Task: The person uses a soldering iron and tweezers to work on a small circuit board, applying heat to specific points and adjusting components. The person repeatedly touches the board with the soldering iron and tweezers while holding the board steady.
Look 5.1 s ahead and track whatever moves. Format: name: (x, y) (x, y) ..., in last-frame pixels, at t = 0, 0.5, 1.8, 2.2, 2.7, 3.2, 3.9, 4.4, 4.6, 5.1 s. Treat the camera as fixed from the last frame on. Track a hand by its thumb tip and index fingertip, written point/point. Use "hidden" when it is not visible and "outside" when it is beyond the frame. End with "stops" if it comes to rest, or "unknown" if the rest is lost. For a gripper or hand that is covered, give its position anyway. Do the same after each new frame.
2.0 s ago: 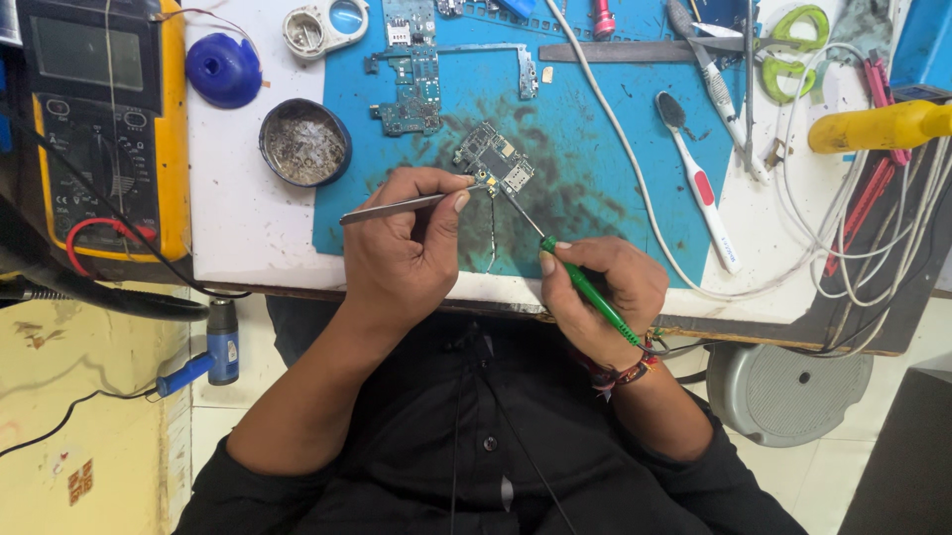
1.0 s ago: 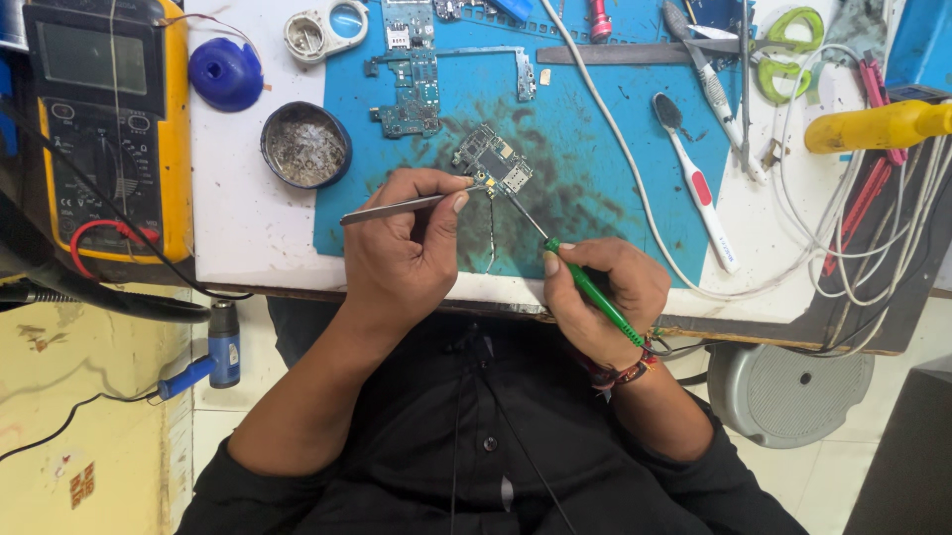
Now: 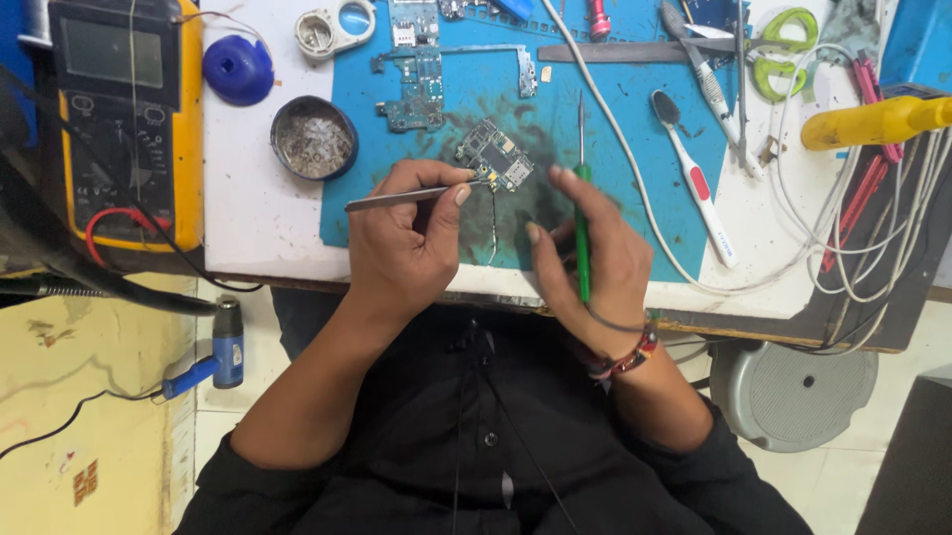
green soldering iron: (582, 208) (553, 193) (567, 260) (560, 263) (555, 265) stops
right hand: (538, 231)/(562, 174) (508, 212)/(530, 162) (556, 249)/(565, 233) (547, 252)/(564, 247) (542, 255)/(558, 253) (539, 254)/(555, 252) stops

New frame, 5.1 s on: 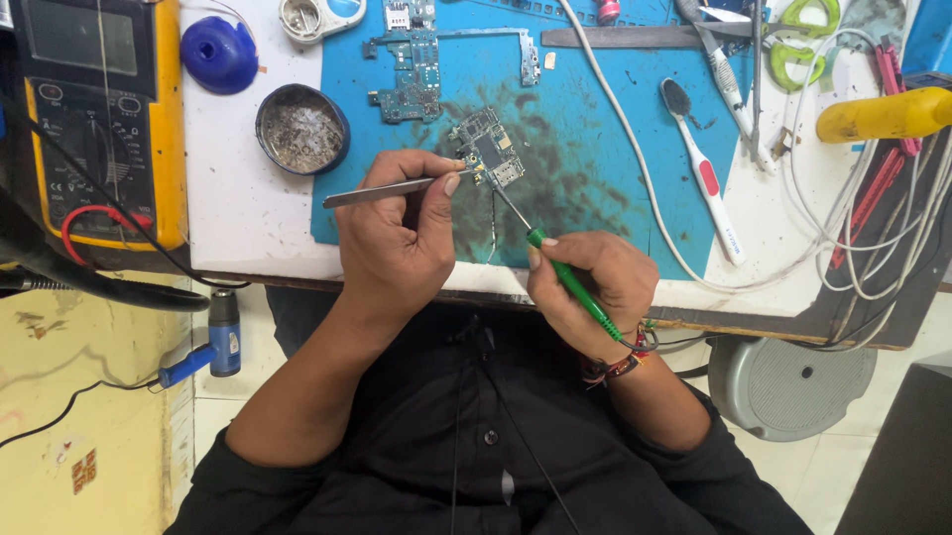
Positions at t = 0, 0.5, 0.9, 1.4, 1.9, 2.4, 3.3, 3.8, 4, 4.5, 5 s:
green soldering iron: (553, 259) (550, 258) (550, 261) (552, 259) (551, 261) (552, 261) (554, 264) (586, 246) (573, 244) (580, 255) (525, 150)
metal tweezers: (396, 187) (396, 186) (396, 187) (396, 187) (396, 188) (395, 187) (396, 184) (494, 75) (450, 110) (347, 192) (367, 255)
left hand: (454, 172)/(448, 166) (452, 172)/(446, 166) (452, 172)/(446, 166) (452, 170)/(446, 164) (452, 172)/(446, 166) (452, 172)/(446, 166) (449, 170)/(443, 164) (495, 79)/(467, 73) unknown
right hand: (535, 249)/(553, 246) (535, 251)/(550, 245) (536, 251)/(552, 245) (535, 251)/(551, 246) (537, 253)/(550, 248) (536, 252)/(552, 249) (540, 253)/(555, 251) (572, 237)/(586, 225) (561, 241)/(576, 227) (569, 257)/(583, 235) (523, 222)/(507, 117)

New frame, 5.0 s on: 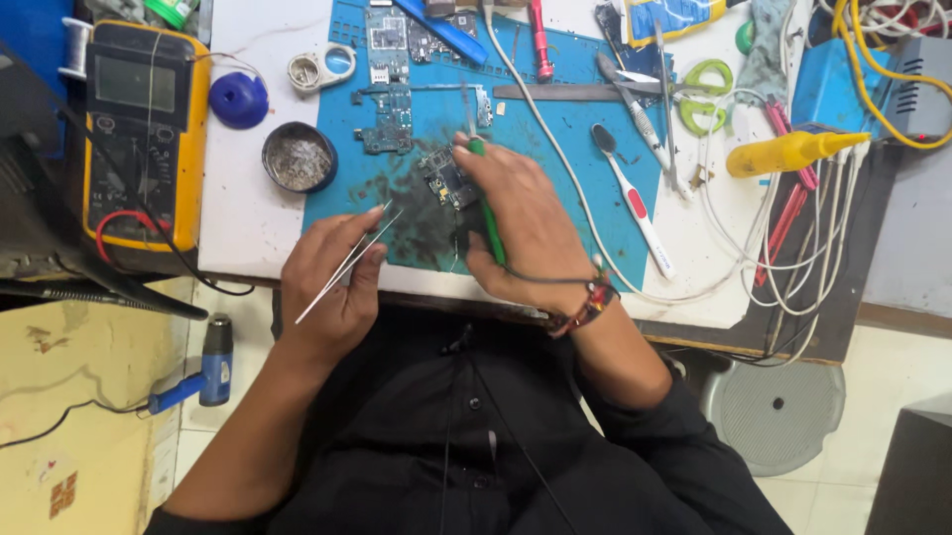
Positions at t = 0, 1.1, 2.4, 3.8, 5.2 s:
green soldering iron: (482, 178) (544, 88) (527, 185) (576, 19) (520, 255)
metal tweezers: (350, 265) (339, 232) (373, 211) (381, 218) (385, 224)
left hand: (382, 243)/(374, 211) (369, 221)/(383, 194) (408, 207)/(406, 190) (419, 208)/(413, 198) (421, 212)/(416, 202)
right hand: (485, 240)/(463, 150) (481, 98)/(530, 28) (499, 204)/(513, 144) (529, 7)/outside (502, 247)/(517, 241)

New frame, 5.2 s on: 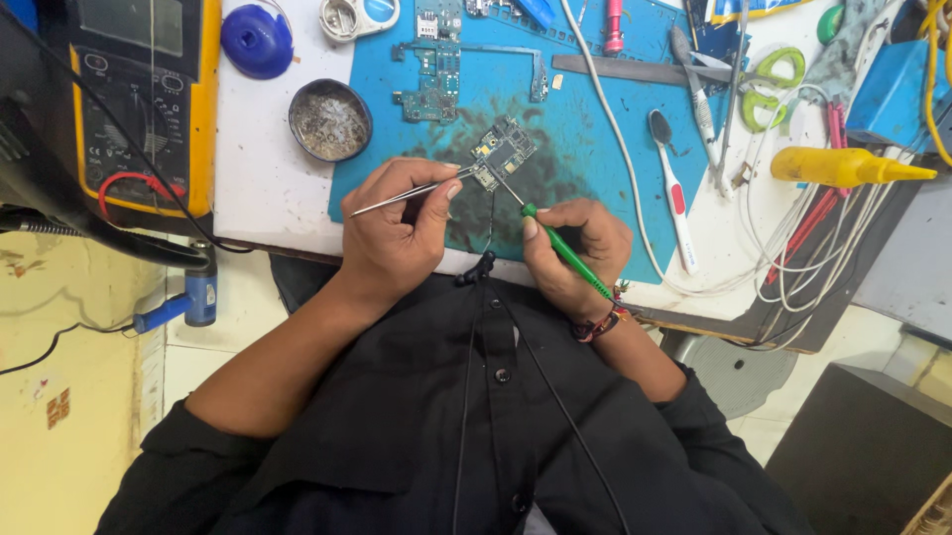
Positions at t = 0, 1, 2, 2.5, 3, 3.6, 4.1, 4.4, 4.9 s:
metal tweezers: (414, 192) (407, 188) (405, 187) (406, 185) (407, 181) (406, 181) (403, 181) (403, 181) (373, 175)
left hand: (454, 182)/(449, 170) (445, 178)/(440, 174) (445, 176)/(440, 170) (445, 174)/(440, 168) (445, 172)/(440, 166) (444, 171)/(439, 165) (444, 172)/(438, 168) (443, 172)/(437, 168) (417, 163)/(406, 168)
right hand: (530, 220)/(546, 216) (529, 217)/(544, 216) (527, 217)/(541, 217) (526, 215)/(540, 216) (526, 212)/(539, 213) (525, 212)/(539, 212) (524, 213)/(537, 213) (525, 211)/(538, 211) (536, 203)/(544, 195)

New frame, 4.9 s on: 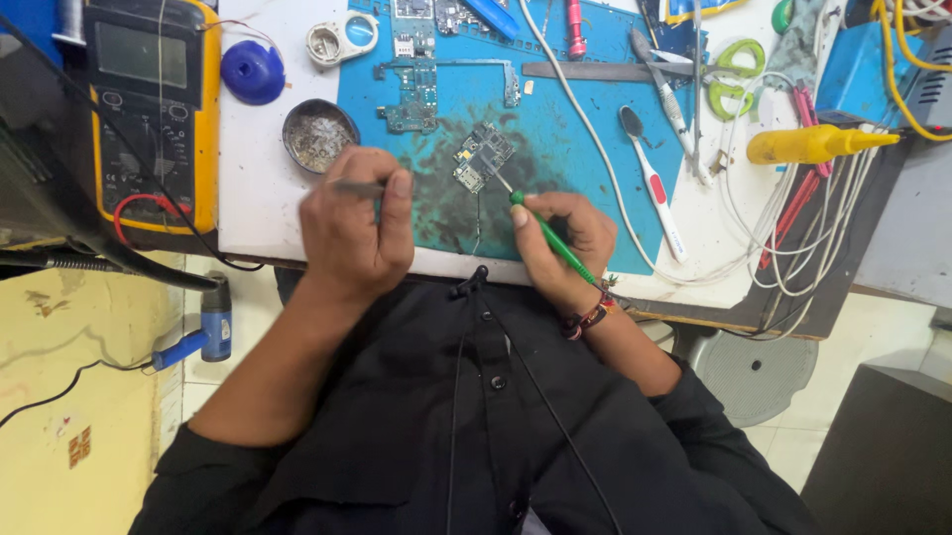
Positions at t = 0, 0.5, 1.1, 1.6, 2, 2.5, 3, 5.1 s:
green soldering iron: (535, 217) (536, 167) (526, 167) (528, 171) (529, 169) (552, 204) (571, 220) (558, 211)
metal tweezers: (364, 189) (428, 150) stops
left hand: (405, 175)/(395, 181) (460, 288)/(417, 228) (479, 186)/(448, 131) (504, 267)/(467, 202) (498, 410)/(466, 344) (496, 464)/(468, 405) (507, 330)/(472, 293) unknown
right hand: (522, 208)/(530, 199) (471, 212)/(527, 135) (473, 210)/(508, 140) (486, 199)/(510, 140) (495, 193)/(511, 142) (545, 211)/(550, 182) (559, 213)/(567, 203) (545, 204)/(552, 200)

